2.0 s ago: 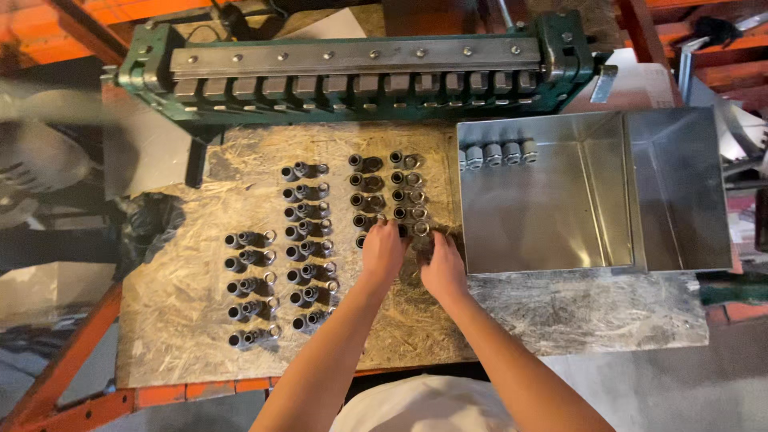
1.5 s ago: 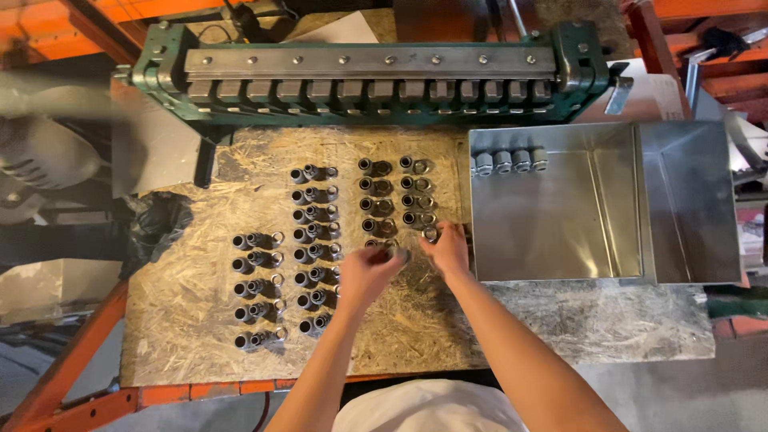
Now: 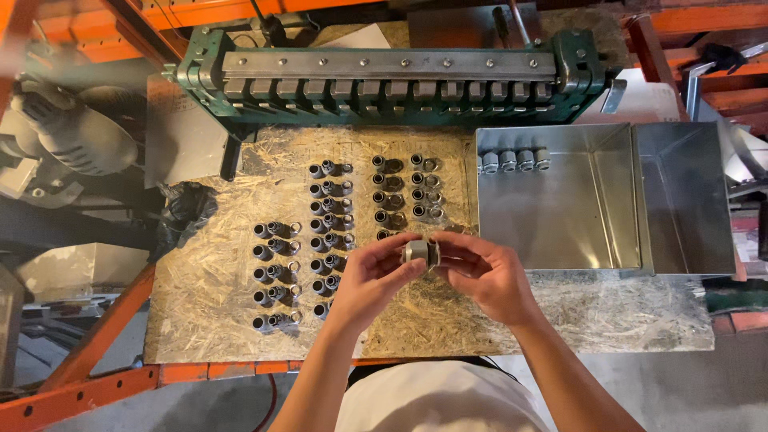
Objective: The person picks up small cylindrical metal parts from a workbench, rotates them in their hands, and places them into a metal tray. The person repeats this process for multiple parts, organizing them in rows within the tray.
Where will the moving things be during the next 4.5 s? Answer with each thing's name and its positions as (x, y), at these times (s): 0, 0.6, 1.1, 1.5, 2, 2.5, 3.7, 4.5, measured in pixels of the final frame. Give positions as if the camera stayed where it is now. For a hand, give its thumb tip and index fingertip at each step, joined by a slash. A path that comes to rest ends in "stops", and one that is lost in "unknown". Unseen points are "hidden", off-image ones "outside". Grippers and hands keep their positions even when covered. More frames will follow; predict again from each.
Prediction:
gray cylindrical fitting: (418, 252) (422, 268) (432, 275) (431, 272) (427, 271) (424, 272) (470, 289) (572, 179)
thin metal lock ring: (434, 253) (437, 269) (449, 274) (449, 271) (446, 269) (443, 270) (484, 286) hidden
left hand: (427, 265)/(421, 237) (424, 256)/(427, 258) (440, 294)/(435, 257) (440, 288)/(432, 253) (436, 289)/(427, 252) (432, 290)/(426, 255) (470, 302)/(480, 276) (503, 282)/(494, 275)
right hand: (441, 276)/(440, 237) (445, 285)/(439, 258) (455, 261)/(442, 277) (461, 260)/(446, 276) (490, 243)/(461, 243) (492, 254)/(471, 234) (480, 291)/(469, 271) (564, 180)/(566, 190)

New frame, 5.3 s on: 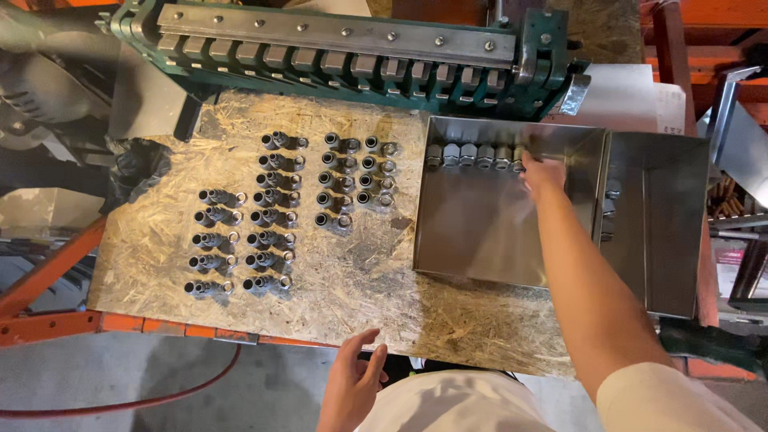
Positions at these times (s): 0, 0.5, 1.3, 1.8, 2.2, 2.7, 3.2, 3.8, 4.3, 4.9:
gray cylindrical fitting: (323, 220) (323, 220) (321, 220) (300, 239) (291, 243) (307, 250) (307, 264) (288, 281) (276, 283) (274, 283)
thin metal lock ring: (344, 221) (344, 221) (344, 221) (343, 232) (317, 239) (317, 253) (305, 272) (315, 280) (301, 284) (304, 281)
left hand: (382, 347)/(381, 334) (371, 336)/(375, 326) (327, 238)/(327, 220) (307, 248)/(303, 228) (293, 257)/(296, 233) (309, 265)/(316, 237) (299, 266)/(314, 245) (286, 306)/(300, 266) (274, 307)/(285, 268) (271, 307)/(284, 265)
right hand: (524, 152)/(527, 162) (528, 163)/(532, 163) (346, 269)/(349, 231) (343, 241)/(348, 238) (327, 246)/(317, 224) (325, 261)/(318, 231) (312, 280)/(304, 250) (320, 286)/(318, 263) (297, 294)/(300, 277) (300, 297)/(308, 285)

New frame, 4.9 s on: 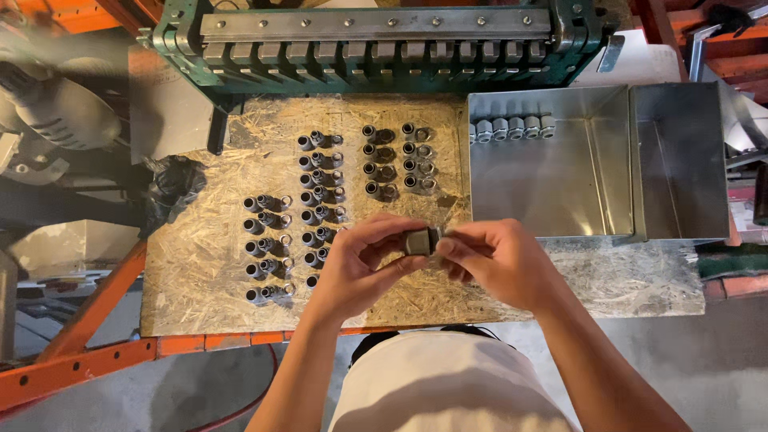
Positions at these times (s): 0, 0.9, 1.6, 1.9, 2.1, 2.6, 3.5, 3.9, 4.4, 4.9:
gray cylindrical fitting: (419, 242) (413, 235) (419, 240) (436, 253) (444, 258) (463, 253) (562, 125) stops
thin metal lock ring: (437, 240) (433, 233) (433, 239) (450, 247) (457, 256) hidden hidden hidden hidden hidden
left hand: (424, 263)/(426, 224) (421, 256)/(418, 218) (423, 261)/(422, 222) (440, 269)/(444, 233) (445, 275)/(457, 248) (460, 250)/(443, 234) (426, 289)/(426, 292) (428, 279)/(426, 284) (376, 216)/(364, 201) (373, 201)/(360, 201)
right hand: (437, 255)/(434, 247) (466, 218)/(448, 187) (447, 249)/(438, 207) (445, 255)/(441, 228) (452, 254)/(444, 232) (458, 266)/(461, 236) (562, 119)/(571, 130) (581, 120)/(574, 134) (440, 229)/(441, 226) (393, 231)/(387, 200)

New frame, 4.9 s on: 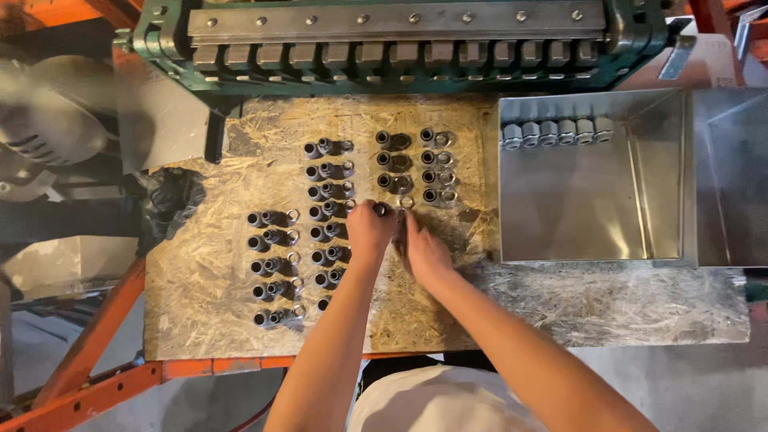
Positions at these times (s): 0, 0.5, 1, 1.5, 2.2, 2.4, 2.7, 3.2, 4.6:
gray cylindrical fitting: (382, 210) (362, 270) (393, 248) (420, 258) (437, 302) (435, 303) (435, 312) (434, 316) (445, 338)
thin metal lock ring: (406, 202) (416, 234) (417, 242) (439, 254) (451, 280) (449, 281) (446, 284) (447, 289) (457, 306)
left hand: (393, 216)/(378, 215) (375, 268)/(358, 263) (398, 255)/(389, 230) (433, 270)/(420, 238) (440, 313)/(444, 277) (437, 315)/(439, 279) (438, 322)/(440, 284) (441, 326)/(440, 288) (448, 338)/(450, 299)
right hand: (417, 253)/(410, 218) (411, 237)/(421, 233) (427, 249)/(420, 246) (451, 265)/(435, 233) (461, 279)/(443, 262) (455, 286)/(436, 268) (454, 290)/(435, 274) (449, 293)/(441, 278) (495, 323)/(478, 268)

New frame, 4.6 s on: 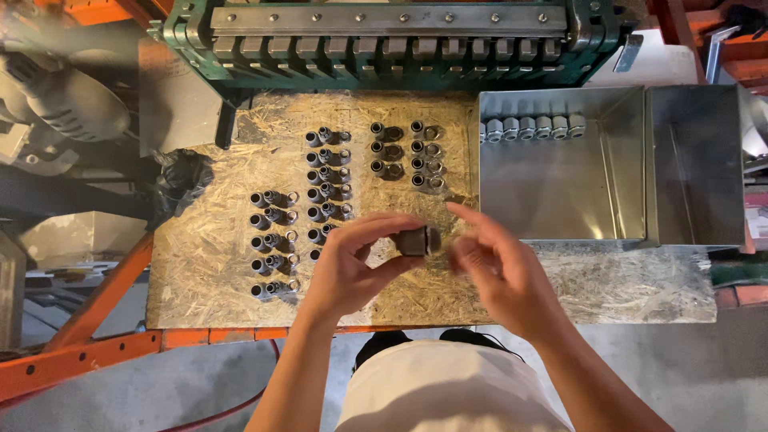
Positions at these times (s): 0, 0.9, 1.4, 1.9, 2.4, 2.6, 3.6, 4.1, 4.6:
gray cylindrical fitting: (413, 241) (529, 276) (548, 209) (582, 132) (579, 131) (585, 128) (589, 124) stops
gray cylindrical fitting: (418, 180) (418, 180) (418, 180) (418, 180) (418, 180) (418, 180) (418, 180) (391, 209) (376, 236)
thin metal lock ring: (431, 240) (543, 275) hidden hidden hidden hidden hidden hidden hidden
left hand: (421, 260)/(422, 223) (535, 274)/(558, 260) (534, 236)/(513, 214) (497, 289)/(491, 279) (494, 292)/(493, 286) (490, 292)/(491, 286) (421, 192)/(405, 177) (398, 211)/(393, 209) (379, 238)/(370, 231)
right hand: (461, 246)/(450, 207) (535, 264)/(514, 249) (557, 213)/(550, 191) (567, 165)/(571, 153) (592, 145)/(595, 136) (575, 149)/(601, 127) (438, 246)/(433, 230) (422, 194)/(441, 182) (418, 198)/(434, 189)

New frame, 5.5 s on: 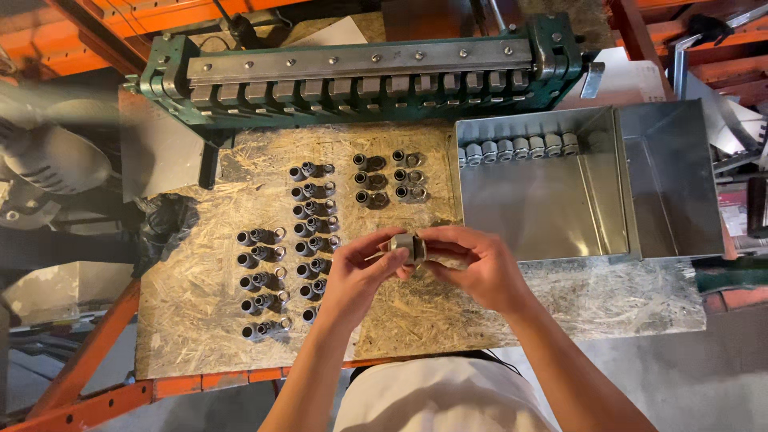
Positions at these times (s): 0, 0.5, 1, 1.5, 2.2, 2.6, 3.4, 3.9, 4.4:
gray cylindrical fitting: (404, 248) (406, 256) (404, 262) (405, 262) (400, 253) (402, 257) (425, 281) (429, 292) (431, 268)
thin metal lock ring: (420, 248) (425, 256) (422, 257) (424, 260) (420, 251) (420, 255) (440, 278) (442, 289) hidden
left hand: (405, 254)/(401, 231) (407, 261)/(406, 240) (409, 284)/(403, 246) (411, 287)/(406, 249) (410, 278)/(404, 242) (410, 279)/(404, 243) (424, 299)/(434, 271) (433, 308)/(443, 284) (427, 271)/(421, 266)
right hand: (428, 269)/(421, 233) (428, 281)/(424, 247) (425, 273)/(416, 247) (436, 253)/(425, 249) (457, 245)/(440, 216) (446, 253)/(440, 212) (446, 274)/(435, 237) (445, 277)/(428, 259) (437, 279)/(436, 260)

